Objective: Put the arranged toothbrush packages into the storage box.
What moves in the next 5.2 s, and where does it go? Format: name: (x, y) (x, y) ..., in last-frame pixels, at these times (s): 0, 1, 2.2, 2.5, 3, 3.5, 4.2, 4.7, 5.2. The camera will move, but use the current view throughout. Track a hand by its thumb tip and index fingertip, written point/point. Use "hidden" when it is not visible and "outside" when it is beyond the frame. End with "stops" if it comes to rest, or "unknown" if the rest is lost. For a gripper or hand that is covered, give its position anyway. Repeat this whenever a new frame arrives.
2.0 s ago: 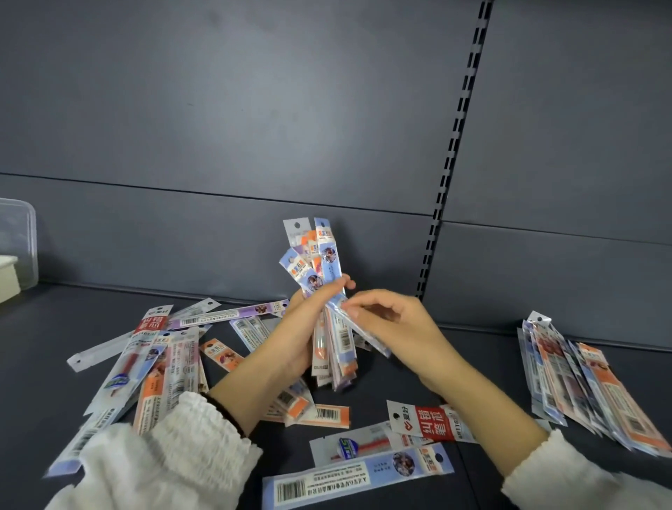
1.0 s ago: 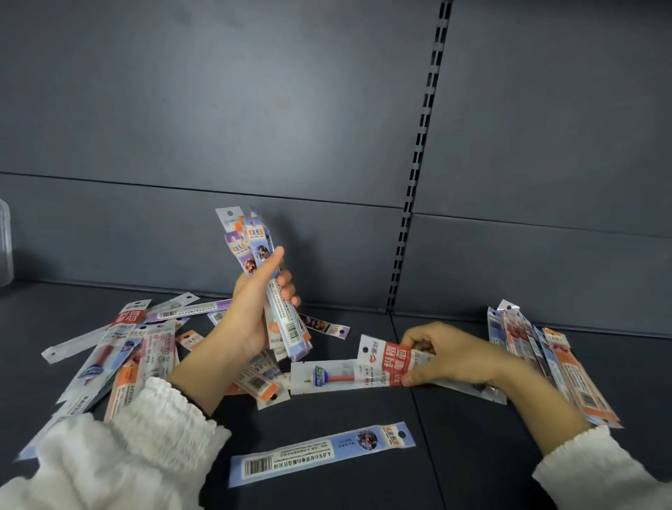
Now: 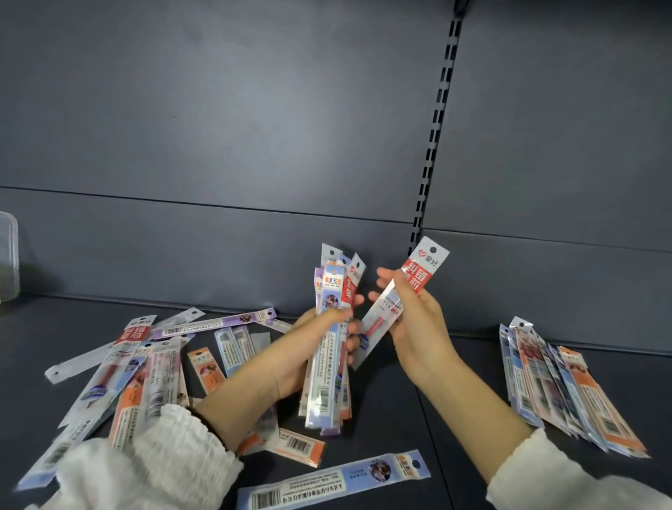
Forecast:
thick bundle of toothbrush packages: (331, 339) (336, 330) (330, 344) (283, 304) (144, 287) (152, 299) (164, 318) (168, 353) (194, 337)
blue toothbrush package: (328, 345) (341, 338) (338, 351) hidden hidden hidden hidden hidden hidden
red and white toothbrush package: (399, 300) (349, 304) hidden hidden hidden hidden hidden hidden hidden
blue toothbrush package: (334, 482) (334, 482) (347, 340) (296, 293) (139, 281) (149, 293) (166, 302) (178, 341) (197, 329)
pale purple and white toothbrush packages: (239, 355) (239, 355) hidden hidden (241, 383) (252, 374) (224, 283) (205, 339) (208, 306)
left hand: (359, 309)/(369, 308) (356, 305)/(364, 301) (363, 313)/(383, 314) (325, 279)/(317, 277) (181, 264)/(171, 258) (183, 278)/(180, 271) (195, 283)/(204, 297) (185, 341)/(233, 337) (211, 331)/(235, 308)
right hand: (391, 273)/(374, 275) (359, 278)/(359, 243) (368, 302)/(389, 255) (329, 250)/(353, 217) (233, 374)/(285, 321) (248, 382)/(255, 353) (258, 318)/(250, 304) (240, 326)/(225, 320) (245, 281)/(246, 298)

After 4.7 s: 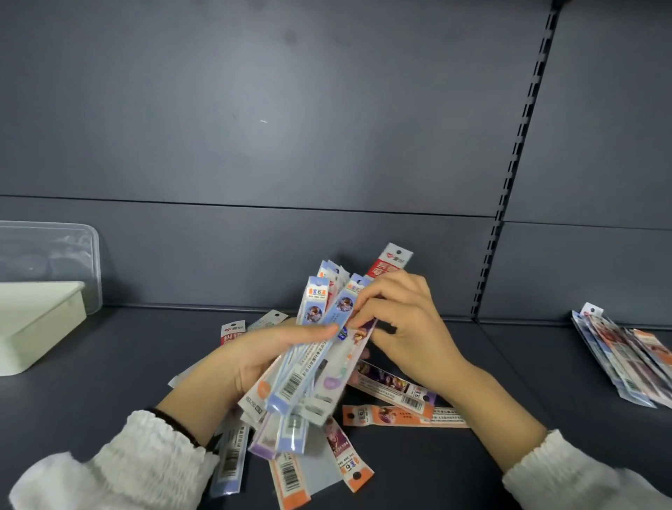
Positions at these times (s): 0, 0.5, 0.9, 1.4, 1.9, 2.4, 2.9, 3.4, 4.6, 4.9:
thick bundle of toothbrush packages: (304, 358) (322, 340) (318, 342) (329, 342) (331, 341) (265, 308) (262, 308) (303, 322) (252, 295) (303, 322)
blue toothbrush package: (318, 345) (326, 332) (330, 333) hidden hidden hidden hidden hidden hidden hidden
pale purple and white toothbrush packages: (352, 342) (355, 309) (385, 299) (369, 329) (355, 327) (276, 293) (274, 292) hidden hidden hidden
orange toothbrush package: (410, 416) (410, 416) (410, 416) (410, 416) (410, 416) (437, 401) (442, 395) (380, 373) (337, 348) (353, 276)
orange toothbrush package: (386, 395) (386, 395) (386, 395) (383, 389) (380, 383) (377, 377) (373, 351) (353, 295) (265, 288) (321, 312)
purple and white toothbrush package: (388, 384) (388, 384) (388, 384) (388, 384) (388, 384) (355, 362) (378, 366) (336, 312) hidden hidden
left hand: (342, 345)/(361, 338) (344, 333)/(353, 310) (356, 328)/(356, 308) (349, 311)/(359, 300) (355, 324)/(363, 317) (283, 276)/(279, 286) (283, 284)/(278, 287) (325, 287)/(338, 288) (261, 258)/(263, 272) (318, 284)/(326, 280)
right hand: (358, 327)/(350, 322) (368, 282)/(360, 299) (374, 297)/(372, 289) (350, 313)/(356, 299) (352, 298)/(369, 293) (385, 393)/(371, 364) (388, 371)/(381, 359) (352, 329)/(345, 313) (352, 381)/(355, 372) (358, 313)/(357, 313)

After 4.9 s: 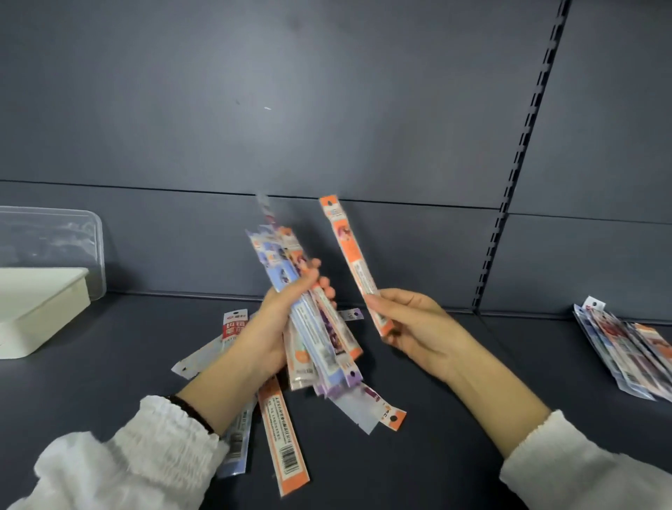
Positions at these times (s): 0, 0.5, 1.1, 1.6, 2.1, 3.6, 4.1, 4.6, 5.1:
thick bundle of toothbrush packages: (304, 310) (324, 320) (265, 285) (266, 285) (271, 286) (421, 300) (500, 301) (586, 336) (585, 347)
orange toothbrush package: (356, 265) (347, 284) (277, 276) hidden hidden hidden hidden hidden hidden
orange toothbrush package: (323, 300) (338, 310) hidden hidden hidden hidden hidden hidden hidden
purple and white toothbrush package: hidden hidden (321, 317) (324, 309) (405, 278) hidden hidden hidden hidden
left hand: (320, 273)/(328, 269) (338, 283)/(358, 279) (272, 246)/(275, 258) (280, 253)/(281, 259) (287, 258)/(281, 247) (438, 330)/(435, 294) (506, 326)/(515, 293) (617, 344)/(593, 323) (613, 318)/(558, 290)
right hand: (360, 302)/(358, 302) (338, 318)/(347, 312) (335, 348)/(343, 353) (343, 324)/(342, 331) (421, 287)/(425, 277) (401, 230)/(407, 195) (506, 216)/(506, 211) (668, 294)/(658, 291) (639, 311)/(625, 309)

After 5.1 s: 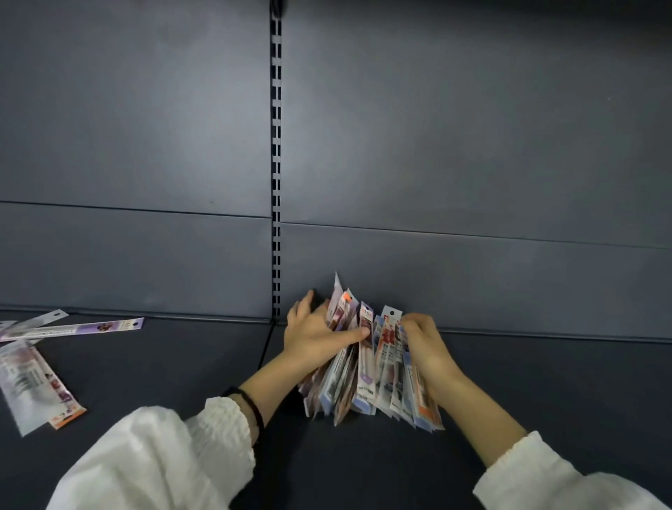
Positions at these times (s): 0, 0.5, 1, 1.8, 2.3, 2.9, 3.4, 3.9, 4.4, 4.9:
orange and white toothbrush package: (52, 387) (52, 387) (52, 387) (21, 303) (4, 259) (41, 288) outside outside outside outside
red and white toothbrush package: (26, 389) (26, 389) (26, 389) outside outside (21, 309) outside outside outside (2, 307)
left hand: (366, 325)/(341, 299) (297, 325)/(293, 314) outside outside outside outside outside outside outside outside
right hand: (402, 318)/(400, 317) (355, 330)/(348, 320) (44, 362)/(63, 325) outside (10, 266)/(62, 271) (7, 285)/(32, 272) outside outside outside (27, 280)/(72, 266)

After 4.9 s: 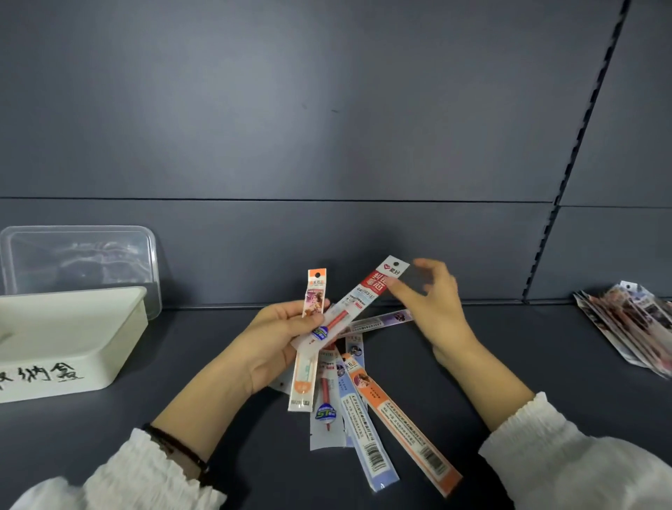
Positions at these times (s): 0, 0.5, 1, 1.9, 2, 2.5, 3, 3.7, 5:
orange and white toothbrush package: (309, 340) (326, 358) (283, 337) (303, 354) (319, 354) hidden hidden hidden hidden
red and white toothbrush package: (352, 305) (331, 337) (280, 319) (301, 328) (316, 333) (310, 352) (283, 334) (284, 334) hidden
orange toothbrush package: (401, 424) (401, 424) (411, 414) (399, 350) (383, 332) (329, 329) (290, 316) (290, 318) hidden
blue toothbrush package: (364, 425) (364, 425) (369, 394) (379, 328) (375, 304) (343, 299) (298, 291) (297, 291) hidden
purple and white toothbrush package: (373, 323) (373, 323) (373, 323) (373, 323) (373, 323) (373, 323) (412, 346) (397, 353) (253, 286)
blue toothbrush package: (355, 358) (355, 358) (355, 358) (355, 358) (355, 358) (355, 358) (355, 358) (368, 375) (226, 278)
red and white toothbrush package: (327, 397) (327, 397) (327, 397) (327, 397) (327, 397) (327, 397) (327, 397) (327, 397) (335, 381)
thin bundle of toothbrush packages: hidden hidden hidden hidden hidden (325, 341) (292, 323) (292, 324) (243, 296)
left hand: (325, 322)/(335, 310) (338, 312)/(354, 319) (287, 289)/(297, 289) (315, 297)/(328, 300) (328, 299)/(343, 308) (344, 299)/(352, 304) (304, 290)/(312, 290) (302, 287)/(308, 289) (244, 267)/(258, 265)
right hand: (387, 278)/(406, 261) (354, 291)/(353, 290) (346, 384)/(361, 366) (366, 326)/(364, 308) (362, 301)/(362, 282) (372, 270)/(370, 277) (376, 320)/(379, 312) (351, 364)/(372, 350) (313, 392)/(333, 354)

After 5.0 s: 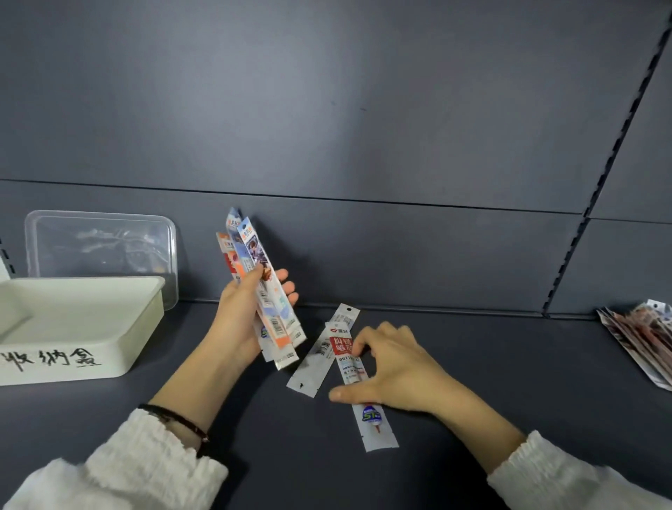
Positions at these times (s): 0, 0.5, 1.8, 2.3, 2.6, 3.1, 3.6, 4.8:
red and white toothbrush package: (361, 386) (360, 320) (344, 338) (406, 275) (336, 286) (261, 305) (287, 318) (338, 306)
translucent white toothbrush package: (322, 350) (322, 350) (322, 350) (322, 350) (322, 350) (322, 350) (358, 316) (350, 309)
thin bundle of toothbrush packages: (261, 291) (283, 309) (333, 348) (317, 332) (316, 322) (262, 303) (286, 318) (353, 306)
left hand: (264, 263)/(277, 261) (305, 277)/(308, 288) (370, 315)/(374, 336) (337, 287)/(350, 300) (320, 275)/(339, 271) (260, 255)/(283, 270) (299, 279)/(309, 284) (387, 323)/(390, 326)
right hand: (328, 393)/(348, 356) (371, 341)/(367, 305) (368, 294)/(382, 263) (440, 270)/(450, 270) (361, 307)/(381, 296) (317, 343)/(344, 336) (371, 331)/(370, 306) (353, 225)/(353, 203)

